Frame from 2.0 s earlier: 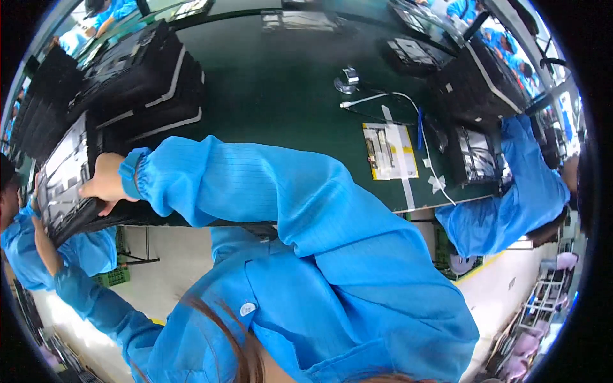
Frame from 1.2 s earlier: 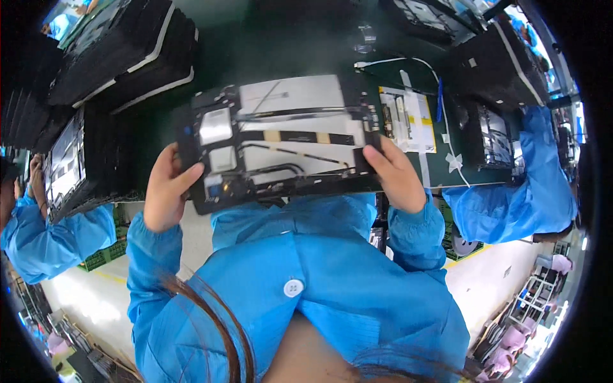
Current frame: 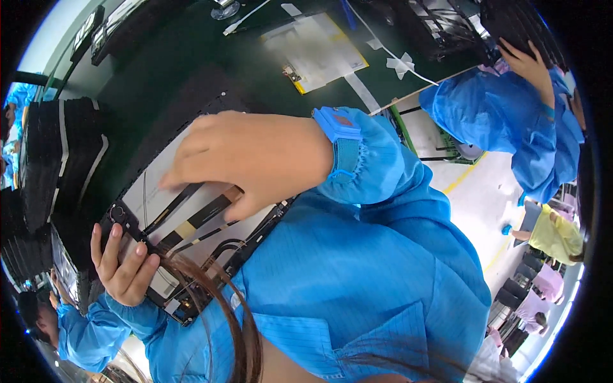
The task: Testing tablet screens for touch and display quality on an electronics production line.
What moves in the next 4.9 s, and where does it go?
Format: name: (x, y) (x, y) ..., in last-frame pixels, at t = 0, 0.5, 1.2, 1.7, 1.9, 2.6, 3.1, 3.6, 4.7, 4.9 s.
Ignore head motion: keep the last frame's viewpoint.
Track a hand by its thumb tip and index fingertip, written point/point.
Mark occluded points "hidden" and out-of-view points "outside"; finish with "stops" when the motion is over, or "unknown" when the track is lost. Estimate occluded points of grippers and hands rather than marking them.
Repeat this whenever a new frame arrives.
tablet screen assembly with flex cables: (192, 220) (222, 219) (187, 142) (194, 144) (188, 142) (164, 139) (168, 136) stops
black foam pad: (196, 105) (196, 105) (196, 105) (196, 105) (196, 105) (152, 151) hidden hidden hidden hidden
clear protective film: hidden hidden (180, 144) (187, 146) (179, 146) (158, 139) (164, 133) stops
left hand: (150, 261)/(151, 255) (146, 247)/(143, 235) (133, 164)/(152, 157) (146, 203)/(145, 209) (175, 196)/(158, 179) (211, 150)/(203, 120) (280, 76)/(276, 67) (272, 83)/(273, 76) stops
right hand: (229, 201)/(173, 183) (220, 183)/(157, 138) (269, 45)/(266, 37) (301, 37)/(302, 27) (324, 35)/(324, 36) (277, 43)/(262, 45) (292, 60)/(290, 61) (286, 52)/(291, 54) (292, 64)/(296, 56) (291, 64)/(295, 55)

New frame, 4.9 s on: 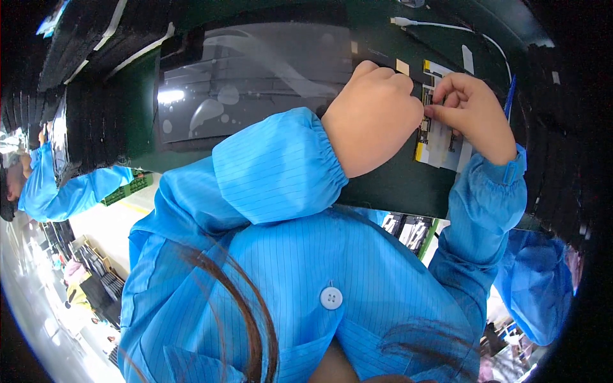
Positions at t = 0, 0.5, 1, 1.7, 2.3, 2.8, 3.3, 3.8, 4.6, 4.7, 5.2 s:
tablet screen assembly with flex cables: (254, 82) (274, 80) (262, 75) (265, 75) (265, 77) (260, 78) (255, 82) (274, 97) (260, 96) (253, 93) (293, 57)
clear protective film: (254, 82) (276, 81) (263, 83) (263, 83) (263, 83) (263, 83) (263, 83) (263, 83) (254, 98) (243, 96) (283, 59)
left hand: (400, 116)/(403, 113) (345, 47)/outside (391, 86)/(397, 48) (406, 100)/(405, 89) (403, 100)/(404, 89) (408, 99)/(407, 91) (409, 98)/(411, 90) (184, 71)/(166, 43) (152, 89)/(175, 72) (127, 74)/(169, 53) (190, 5)/(232, 11)
right hand: (429, 112)/(439, 106) (420, 77)/(420, 46) (439, 81)/(434, 71) (438, 88)/(440, 85) (436, 88)/(439, 87) (433, 98)/(439, 85) (428, 97)/(442, 89) (465, 80)/(462, 72) (472, 77)/(468, 73) (472, 76)/(469, 73) (294, 154)/(334, 107)

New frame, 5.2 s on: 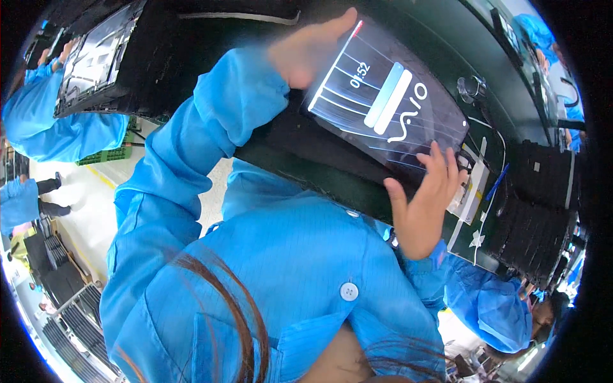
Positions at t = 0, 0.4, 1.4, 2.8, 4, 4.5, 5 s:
tablet screen assembly with flex cables: (388, 103) (384, 94) (394, 94) (387, 90) (385, 90) (386, 91) (380, 92)
clear protective film: (388, 103) (383, 93) (391, 93) (386, 89) (387, 96) (386, 90) (455, 168)
left hand: (349, 16)/(369, 44) (322, 16)/(346, 37) (345, 5)/(378, 39) (344, 63)/(358, 58) (321, 21)/(342, 35) (365, 68)/(359, 36) (349, 51)/(347, 35)
right hand: (387, 179)/(421, 157) (485, 73)/(489, 63) (365, 161)/(370, 162) (373, 124)/(361, 75) (434, 205)/(433, 176) (371, 124)/(382, 91) (538, 214)/(512, 194)

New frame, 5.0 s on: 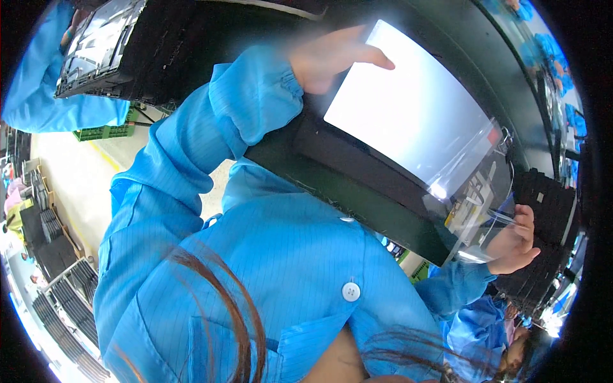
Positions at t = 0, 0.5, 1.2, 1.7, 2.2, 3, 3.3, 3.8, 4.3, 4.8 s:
tablet screen assembly with flex cables: (410, 110) (413, 110) (412, 106) (410, 111) (409, 112) (414, 108) (413, 106) (410, 106) (397, 101) (381, 96)
clear protective film: (465, 191) (446, 160) (416, 112) (410, 111) (409, 112) (414, 108) (413, 106) (410, 106) (397, 101) (381, 96)
left hand: (394, 67)/(388, 45) (375, 7)/(399, 41) (372, 11)/(405, 47) (371, 4)/(399, 47) (373, 7)/(400, 49) (364, 1)/(391, 35) outside/(390, 34) (352, 3)/(374, 24) outside/(369, 23) outside/(360, 18)
right hand: (535, 254)/(515, 231) (485, 213)/(494, 163) (419, 172)/(416, 155) (482, 157)/(484, 150) (406, 192)/(411, 189) (502, 167)/(499, 165) (468, 181)/(470, 180) (488, 171)/(492, 168) (474, 160)/(477, 152) (470, 176)/(475, 167)

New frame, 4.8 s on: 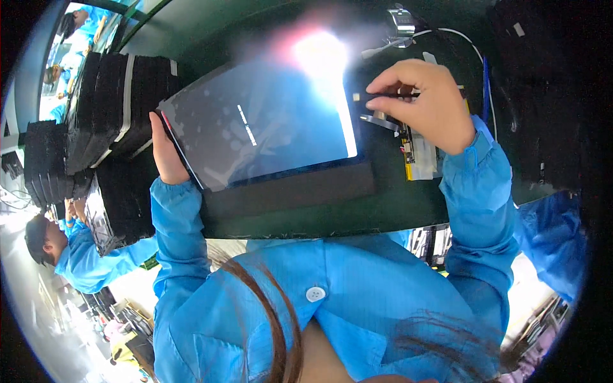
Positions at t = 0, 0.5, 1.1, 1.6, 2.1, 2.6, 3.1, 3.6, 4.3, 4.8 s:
tablet screen assembly with flex cables: (263, 120) (262, 119) (263, 112) (274, 109) (268, 112) (271, 113) (274, 115) (271, 117) (272, 115) (262, 118)
clear protective film: (263, 120) (262, 119) (263, 112) (274, 109) (268, 112) (271, 113) (274, 115) (271, 117) (272, 115) (262, 118)
left hand: (151, 114)/(191, 97) (155, 114)/(190, 97) (159, 106)/(197, 93) (175, 97)/(208, 90) (171, 101)/(205, 93) (167, 103)/(199, 94) (166, 104)/(199, 95) (165, 107)/(198, 96) (164, 108)/(199, 94) (156, 110)/(199, 93)
right hand: (377, 108)/(377, 92) (373, 106)/(372, 94) (370, 106)/(366, 95) (510, 88)/(506, 72) (480, 73)/(476, 53) (385, 99)/(382, 85) (378, 101)/(377, 101) (379, 100)/(378, 100) (377, 96)/(375, 96) (366, 100)/(365, 99)

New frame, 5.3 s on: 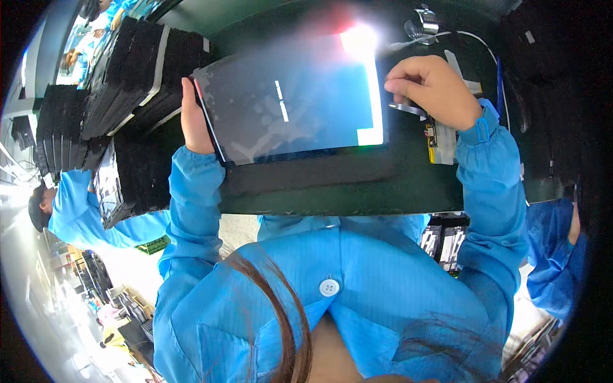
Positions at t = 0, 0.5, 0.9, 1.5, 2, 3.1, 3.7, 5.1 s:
tablet screen assembly with flex cables: (290, 98) (302, 96) (303, 97) (303, 94) (303, 94) (304, 93) (299, 98) (295, 103)
clear protective film: (290, 98) (302, 96) (303, 97) (303, 94) (303, 94) (304, 93) (299, 98) (295, 103)
white USB cable: (452, 33) (452, 33) (452, 33) (452, 33) (452, 33) (448, 32) (469, 37) (458, 44)
left hand: (187, 79)/(228, 67) (199, 74)/(231, 70) (201, 74)/(238, 72) (199, 77)/(235, 69) (202, 77)/(236, 68) (204, 74)/(236, 70) (194, 79)/(230, 71) (187, 82)/(225, 69)
right hand: (388, 88)/(387, 88) (518, 99)/(517, 80) (517, 95)/(520, 79) (429, 100)/(417, 76) (406, 82)/(403, 67) (428, 45)/(421, 28) (418, 48)/(419, 37) (399, 84)/(397, 79)

